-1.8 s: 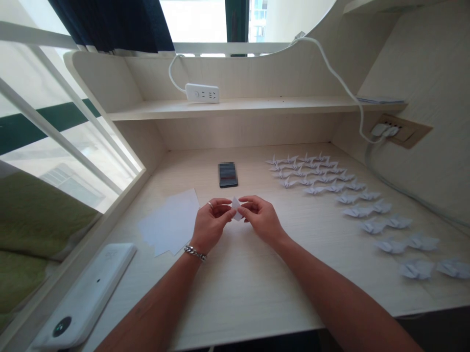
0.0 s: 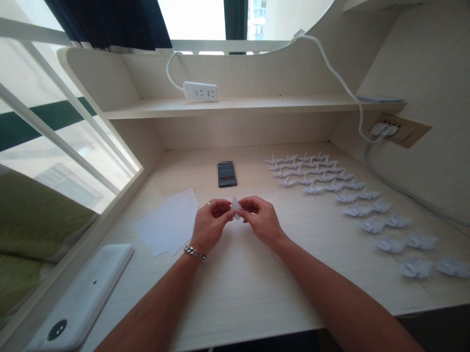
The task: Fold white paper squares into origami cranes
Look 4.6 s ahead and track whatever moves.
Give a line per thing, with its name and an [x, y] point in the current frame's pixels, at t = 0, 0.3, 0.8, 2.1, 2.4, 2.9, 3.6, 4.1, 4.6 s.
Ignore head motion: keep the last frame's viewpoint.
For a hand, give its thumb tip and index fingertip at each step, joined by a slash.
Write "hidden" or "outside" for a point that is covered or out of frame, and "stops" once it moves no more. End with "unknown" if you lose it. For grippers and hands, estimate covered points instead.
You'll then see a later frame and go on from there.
left hand: [237, 212]/[231, 205] [238, 213]/[232, 208] [235, 208]/[234, 207] [227, 203]/[225, 204] [234, 209]/[231, 208] [233, 206]/[228, 217] [232, 205]/[230, 210] [237, 209]/[236, 208] [240, 214]/[233, 207]
right hand: [237, 210]/[239, 205] [235, 213]/[240, 209] [234, 215]/[237, 214] [235, 213]/[232, 216] [232, 213]/[238, 214] [232, 215]/[243, 211] [230, 217]/[237, 214] [236, 208]/[237, 215] [234, 210]/[238, 218]

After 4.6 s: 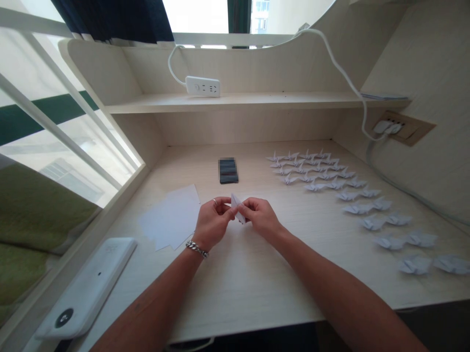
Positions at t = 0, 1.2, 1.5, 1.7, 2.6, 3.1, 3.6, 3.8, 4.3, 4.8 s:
left hand: [242, 210]/[235, 203] [234, 203]/[235, 197] [234, 202]/[235, 199] [235, 204]/[233, 196] [240, 208]/[233, 204] [242, 211]/[237, 209] [243, 213]/[238, 218] [241, 207]/[237, 217] stops
right hand: [235, 205]/[240, 214] [241, 204]/[241, 207] [241, 205]/[240, 207] [239, 205]/[239, 207] [241, 199]/[237, 203] [240, 200]/[240, 204] [240, 205]/[240, 209] [239, 208]/[238, 209] [239, 205]/[243, 214] [240, 203]/[242, 211]

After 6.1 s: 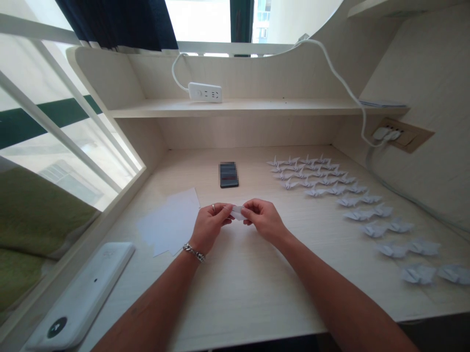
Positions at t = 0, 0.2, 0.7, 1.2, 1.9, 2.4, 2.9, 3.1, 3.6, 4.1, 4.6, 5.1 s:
left hand: [235, 205]/[236, 209] [238, 209]/[235, 207] [238, 211]/[234, 204] [238, 210]/[234, 204] [240, 213]/[237, 210] [239, 215]/[238, 212] [240, 215]/[237, 212] [240, 215]/[236, 212] [241, 217]/[238, 214] [239, 217]/[239, 217] [240, 217]/[241, 214] [240, 213]/[237, 211]

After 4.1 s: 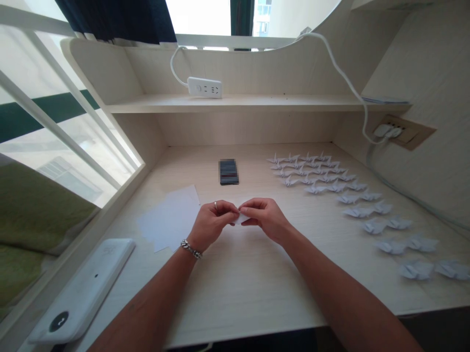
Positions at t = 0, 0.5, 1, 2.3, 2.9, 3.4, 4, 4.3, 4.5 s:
left hand: [239, 215]/[239, 214] [240, 214]/[241, 211] [240, 211]/[237, 208] [238, 212]/[233, 208] [238, 213]/[232, 207] [237, 212]/[236, 206] [240, 219]/[238, 213] stops

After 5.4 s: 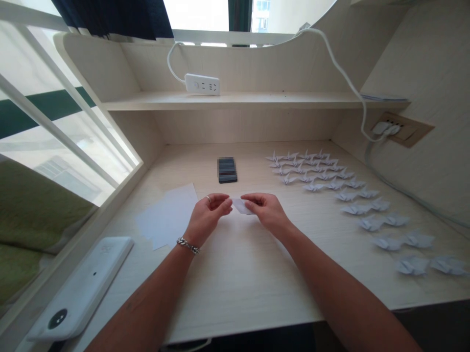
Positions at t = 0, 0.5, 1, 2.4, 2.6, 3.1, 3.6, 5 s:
partly folded white origami paper: [242, 205] [238, 202] [240, 205] [239, 211] [238, 212] [237, 212] [240, 213] [242, 216]
left hand: [234, 203]/[232, 200] [236, 205]/[231, 205] [239, 208]/[235, 206] [240, 212]/[237, 209] [239, 212]/[237, 209] [239, 210]/[236, 209] [241, 211]/[237, 209] [239, 215]/[239, 213]
right hand: [243, 204]/[241, 200] [237, 206]/[239, 208] [238, 209]/[240, 200] [237, 210]/[237, 208] [238, 211]/[237, 209] [238, 210]/[237, 207] [239, 210]/[238, 208] [240, 209]/[240, 210]

